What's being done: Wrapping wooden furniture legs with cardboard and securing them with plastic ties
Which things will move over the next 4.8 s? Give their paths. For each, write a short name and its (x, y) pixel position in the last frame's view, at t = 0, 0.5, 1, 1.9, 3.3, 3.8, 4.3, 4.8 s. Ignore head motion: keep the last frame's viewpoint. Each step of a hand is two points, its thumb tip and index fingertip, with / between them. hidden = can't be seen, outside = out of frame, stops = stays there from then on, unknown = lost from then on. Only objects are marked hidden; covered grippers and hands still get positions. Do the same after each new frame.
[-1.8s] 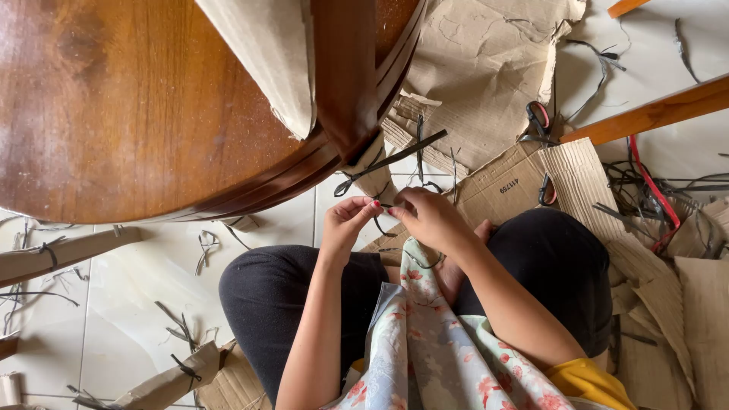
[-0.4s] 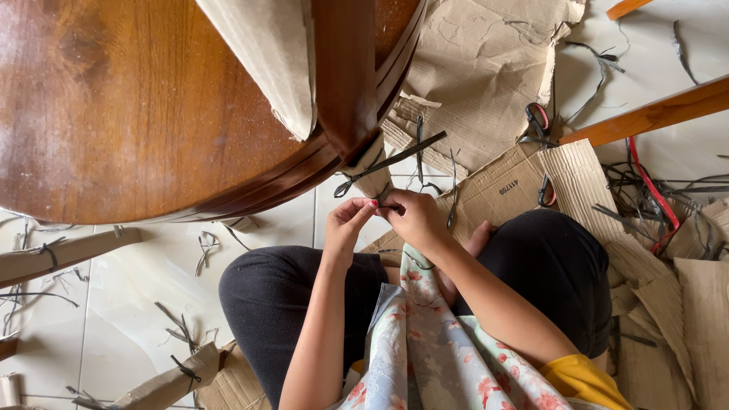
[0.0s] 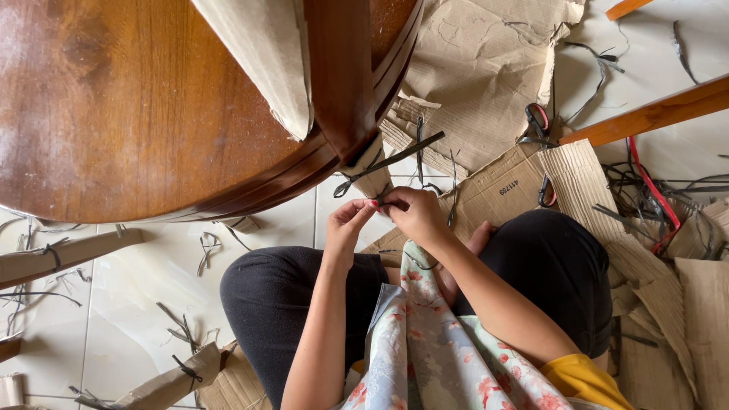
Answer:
left hand: (376, 200)/(376, 202) (376, 204)/(376, 207) (377, 204)/(376, 206) (376, 212)/(379, 208) (357, 206)/(357, 208) (369, 230)/(369, 218) (396, 255)/(406, 236) (443, 289)/(460, 282)
right hand: (386, 206)/(382, 201) (374, 203)/(373, 199) (377, 200)/(383, 189) (379, 200)/(388, 189) (396, 199)/(394, 194) (400, 236)/(403, 233) (431, 237)/(432, 234) (443, 247)/(455, 248)

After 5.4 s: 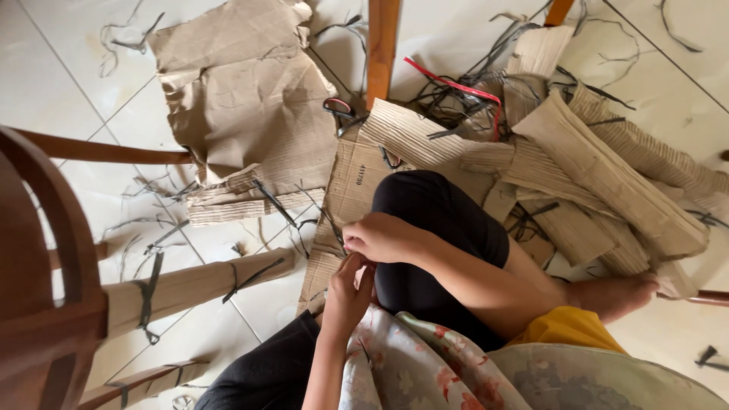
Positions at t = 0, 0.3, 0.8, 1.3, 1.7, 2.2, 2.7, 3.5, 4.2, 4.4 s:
red plastic tie: (465, 88) (465, 88) (465, 88) (465, 88) (445, 111) (371, 196) (277, 273) (279, 258) hidden hidden
left hand: (368, 269)/(371, 268) (429, 254)/(435, 249) (468, 219)/(480, 218) (463, 219)/(475, 218) (460, 224)/(470, 223) (359, 239)/(368, 218) (301, 272)/(315, 270) (299, 266)/(309, 249) (257, 303)/(254, 294) (282, 279)/(248, 266)
right hand: (348, 244)/(356, 248) (411, 216)/(404, 214) (489, 158)/(486, 154) (451, 151)/(452, 148) (469, 163)/(458, 160) (383, 237)/(369, 246) (352, 309)/(353, 320) (323, 304)/(325, 316) (252, 273)/(258, 255) (263, 268)/(265, 257)

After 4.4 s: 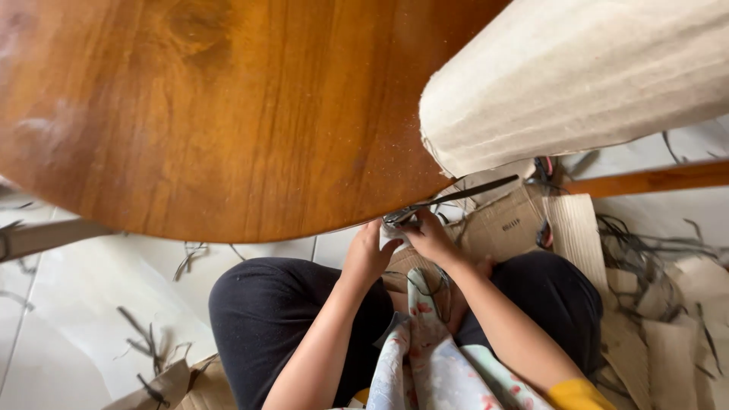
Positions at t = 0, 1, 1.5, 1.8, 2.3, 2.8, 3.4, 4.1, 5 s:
red plastic tie: hidden (316, 209) (302, 220) (324, 168) (362, 149) (336, 167) (285, 197) (285, 202) (257, 196)
left hand: (399, 243)/(386, 207) (340, 202)/(328, 172) (322, 193)/(311, 158) (324, 198)/(305, 157) (309, 202)/(300, 177) (299, 181)/(288, 148) (316, 225)/(315, 219) (334, 212)/(344, 212) (313, 198)/(317, 197)
right hand: (394, 220)/(402, 214) (343, 193)/(352, 169) (329, 185)/(339, 159) (341, 190)/(358, 170) (395, 175)/(392, 165) (376, 174)/(365, 170) (354, 193)/(354, 193) (338, 224)/(337, 220) (324, 205)/(317, 207)

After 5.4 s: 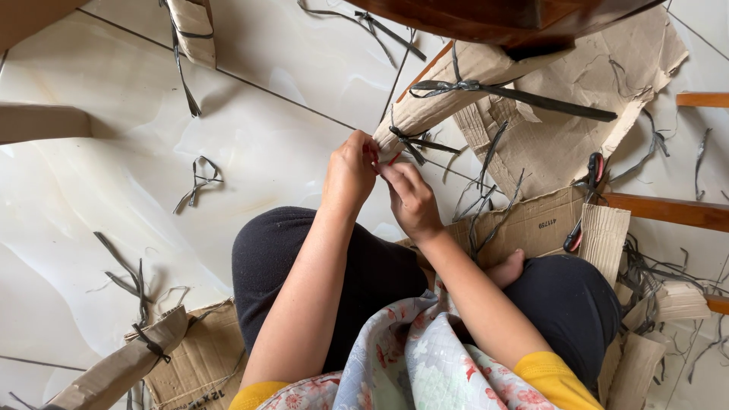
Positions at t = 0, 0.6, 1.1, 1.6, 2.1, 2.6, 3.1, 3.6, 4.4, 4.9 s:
red plastic tie: (375, 159) (374, 160) (374, 164) (375, 177) (375, 172) (380, 154) (402, 142) (409, 147) (401, 141) (407, 150)
left hand: (372, 158)/(373, 152) (367, 148)/(370, 137) (365, 148)/(366, 136) (362, 155)/(355, 155) (372, 184)/(377, 187) (365, 130)/(378, 133) (389, 126)/(399, 130) (376, 123)/(380, 126) (399, 147)/(400, 150) (411, 151)/(407, 146)
right hand: (387, 172)/(378, 170) (390, 168)/(374, 163) (387, 171)/(379, 166) (384, 173)/(379, 175) (383, 177)/(380, 177) (403, 154)/(406, 155) (432, 149)/(433, 148) (424, 165)/(424, 164) (426, 158)/(427, 157) (413, 173)/(413, 171)

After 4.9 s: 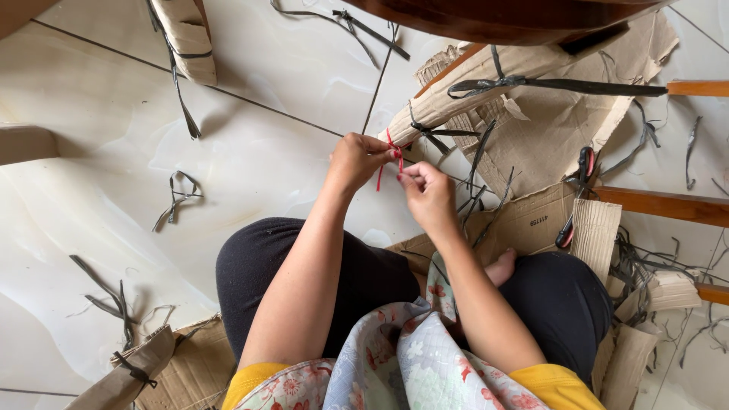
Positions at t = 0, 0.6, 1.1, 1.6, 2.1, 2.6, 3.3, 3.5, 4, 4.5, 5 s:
right hand: (400, 178)/(400, 175) (410, 163)/(409, 160) (392, 159)/(392, 162) (395, 155)/(400, 156) (392, 154)/(397, 154) (399, 156)/(400, 153) (390, 147)/(397, 150) (388, 144)/(399, 149) (394, 148)/(410, 157) (400, 147)/(413, 150) (402, 147)/(412, 143)

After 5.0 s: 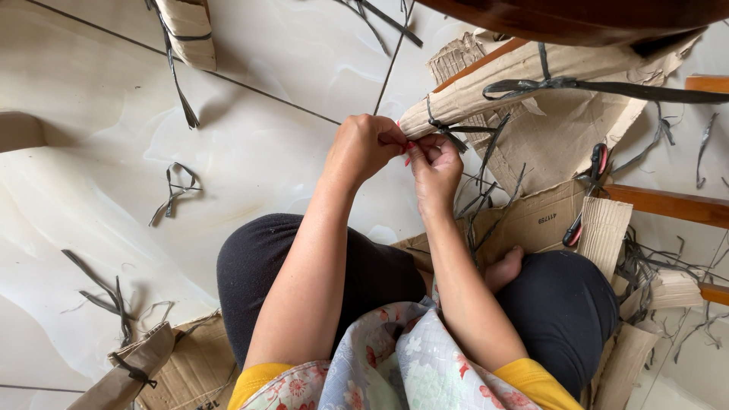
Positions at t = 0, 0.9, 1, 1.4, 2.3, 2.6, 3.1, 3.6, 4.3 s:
red plastic tie: (407, 147) (404, 150) (400, 150) (402, 145) (417, 152) stops
left hand: (401, 152)/(405, 141) (397, 153)/(398, 146) (398, 154)/(399, 148) (398, 151)/(399, 145) (394, 158)/(395, 134) (379, 184)/(377, 162) (422, 256)/(425, 251) (453, 270)/(456, 265) (449, 266)/(454, 261)
right hand: (410, 142)/(420, 138) (406, 144)/(413, 145) (405, 147)/(410, 148) (413, 147)/(413, 144) (497, 194)/(499, 189) (531, 248)/(529, 238) (479, 237)/(476, 232) (497, 221)/(489, 219) (461, 216)/(466, 214)

